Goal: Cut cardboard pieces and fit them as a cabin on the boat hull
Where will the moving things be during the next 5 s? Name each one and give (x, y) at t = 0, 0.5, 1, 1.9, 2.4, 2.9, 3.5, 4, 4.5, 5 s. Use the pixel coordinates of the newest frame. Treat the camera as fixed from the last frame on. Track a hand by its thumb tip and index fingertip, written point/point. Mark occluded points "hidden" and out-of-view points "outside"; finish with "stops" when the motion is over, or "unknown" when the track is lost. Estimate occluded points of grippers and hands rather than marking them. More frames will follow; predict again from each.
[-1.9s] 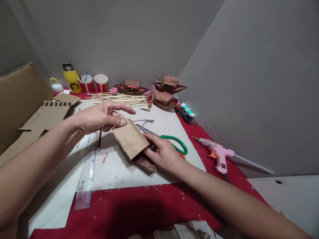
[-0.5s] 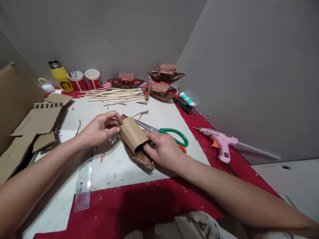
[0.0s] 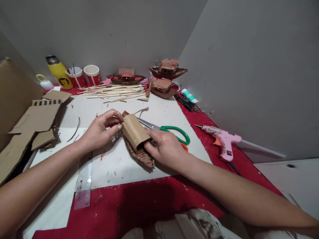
curved brown cardboard piece with printed back: (135, 131) (134, 132) (135, 134) (144, 156) (144, 155) (139, 161) (141, 145) (144, 148) stops
dark brown open boat hull: (138, 145) (137, 145) (140, 146) (128, 138) (145, 148) (143, 151) (141, 154) (147, 151) stops
left hand: (124, 127)/(122, 123) (121, 130)/(122, 126) (120, 134)/(120, 132) (119, 137)/(129, 128) (125, 138)/(133, 139) unknown
right hand: (146, 141)/(138, 131) (146, 142)/(138, 131) (147, 140)/(138, 130) (145, 145)/(136, 142) (163, 136)/(153, 129) (153, 167)/(158, 161) (159, 153)/(155, 152) (160, 158)/(159, 163) (160, 156)/(158, 162) (161, 155)/(158, 158)

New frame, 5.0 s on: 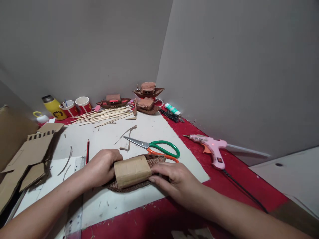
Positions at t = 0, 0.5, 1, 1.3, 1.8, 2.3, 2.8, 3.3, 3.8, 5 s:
curved brown cardboard piece with printed back: (132, 171) (140, 171) (139, 182) (138, 178) (136, 169) (138, 172) (138, 176) (147, 174) (140, 177) (133, 182)
dark brown open boat hull: (136, 174) (127, 181) (121, 182) (122, 185) (130, 180) (131, 181) (129, 183) (132, 185) (132, 184) (123, 188)
left hand: (116, 168)/(120, 173) (116, 171)/(120, 174) (117, 172)/(120, 176) (116, 173)/(123, 176) (116, 173)/(123, 176) (118, 172)/(133, 171) (116, 177)/(130, 174) (115, 179)/(131, 175) (123, 177)/(126, 178) (115, 176)/(128, 177)
right hand: (150, 176)/(148, 180) (154, 180)/(142, 159) (148, 176)/(139, 154) (148, 176)/(135, 157) (149, 172)/(137, 158) (152, 176)/(138, 159) (146, 185)/(125, 165) (155, 179)/(135, 162) (151, 187)/(131, 162) (141, 194)/(129, 166)

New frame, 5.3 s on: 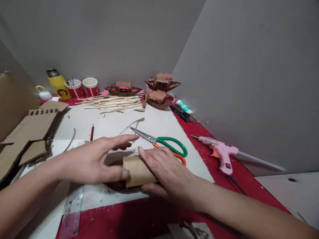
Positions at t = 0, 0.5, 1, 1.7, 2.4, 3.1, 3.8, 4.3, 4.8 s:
curved brown cardboard piece with printed back: (140, 171) (140, 168) (141, 169) (164, 139) (117, 100) (109, 138) (104, 166) (107, 172) (101, 176)
dark brown open boat hull: (130, 178) (144, 170) (145, 171) (146, 178) stops
scissors with green and orange handles: (156, 141) (156, 141) (156, 141) (156, 141) (155, 140) (169, 128) (174, 136) (167, 146) (167, 153)
left hand: (125, 172)/(138, 140) (137, 177)/(143, 156) (134, 179)/(144, 156) (126, 137)/(134, 129) (91, 108)/(88, 118) (85, 104)/(92, 101) (97, 117)/(107, 108) (109, 127)/(118, 121) (115, 133)/(124, 130)
right hand: (142, 185)/(136, 152) (185, 153)/(190, 114) (169, 158)/(162, 140) (176, 141)/(169, 143) (173, 143)/(170, 140) (179, 141)/(179, 140) (178, 159)/(168, 133) (172, 174)/(168, 160) (168, 176)/(178, 168)

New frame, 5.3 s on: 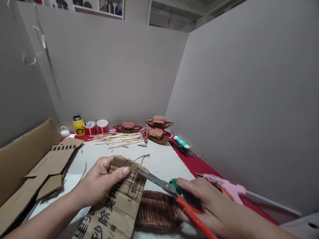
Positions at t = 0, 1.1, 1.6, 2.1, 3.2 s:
curved brown cardboard piece with printed back: (116, 202) (120, 211) (110, 207) (120, 168) (82, 164)
scissors with green and orange handles: (174, 193) (166, 190) (158, 180) (164, 152) (169, 181)
left hand: (131, 168)/(137, 169) (140, 183)/(142, 189) (137, 178)/(139, 187) (108, 141)/(108, 137) (114, 161)/(115, 200)
right hand: (175, 211)/(188, 207) (169, 208)/(181, 201) (157, 193)/(170, 192) (161, 164)/(161, 178) (171, 208)/(175, 199)

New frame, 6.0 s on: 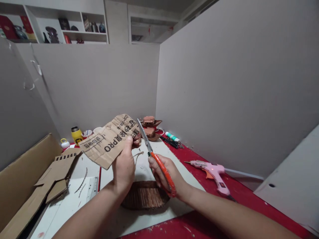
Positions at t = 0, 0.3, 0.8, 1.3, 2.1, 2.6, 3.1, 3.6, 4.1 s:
curved brown cardboard piece with printed back: (111, 140) (107, 130) (114, 127) (108, 127) (107, 125) (107, 128) (112, 129) (112, 129) (124, 166)
scissors with green and orange handles: (151, 153) (161, 148) (162, 152) (161, 155) (161, 151) (161, 154) (162, 153) (162, 152) (160, 156)
left hand: (129, 135)/(132, 135) (126, 135)/(131, 140) (125, 142)/(126, 151) (127, 134)/(122, 145) (125, 135)/(123, 144) (129, 132)/(126, 148) (131, 132)/(129, 146) (117, 128)/(112, 121) (128, 155)/(129, 146)
right hand: (148, 157)/(153, 167) (162, 155)/(154, 158) (159, 160)/(163, 164) (155, 167)/(168, 168) (156, 158)/(165, 165) (159, 164)/(160, 164) (158, 160)/(167, 167) (157, 160)/(161, 162) (160, 168)/(159, 166)

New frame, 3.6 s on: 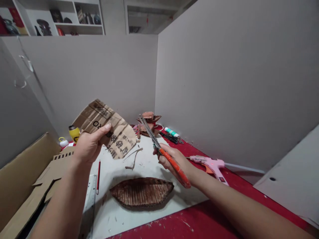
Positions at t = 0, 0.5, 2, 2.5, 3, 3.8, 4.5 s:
curved brown cardboard piece with printed back: (106, 127) (120, 165) (109, 176) (108, 177) (123, 129) (114, 126) (109, 123)
scissors with green and orange handles: (159, 149) (158, 154) (159, 156) (157, 157) (161, 143) (160, 146) (156, 151)
left hand: (111, 125)/(107, 119) (124, 153)/(125, 144) (128, 157)/(131, 151) (121, 143)/(128, 146) (135, 133)/(139, 134) (125, 136)/(127, 135) (122, 135)/(122, 134)
right hand: (155, 158)/(159, 159) (157, 166)/(157, 163) (156, 169)/(166, 161) (152, 168)/(165, 164) (154, 150)/(162, 153) (153, 156)/(170, 158) (156, 155)/(165, 159)

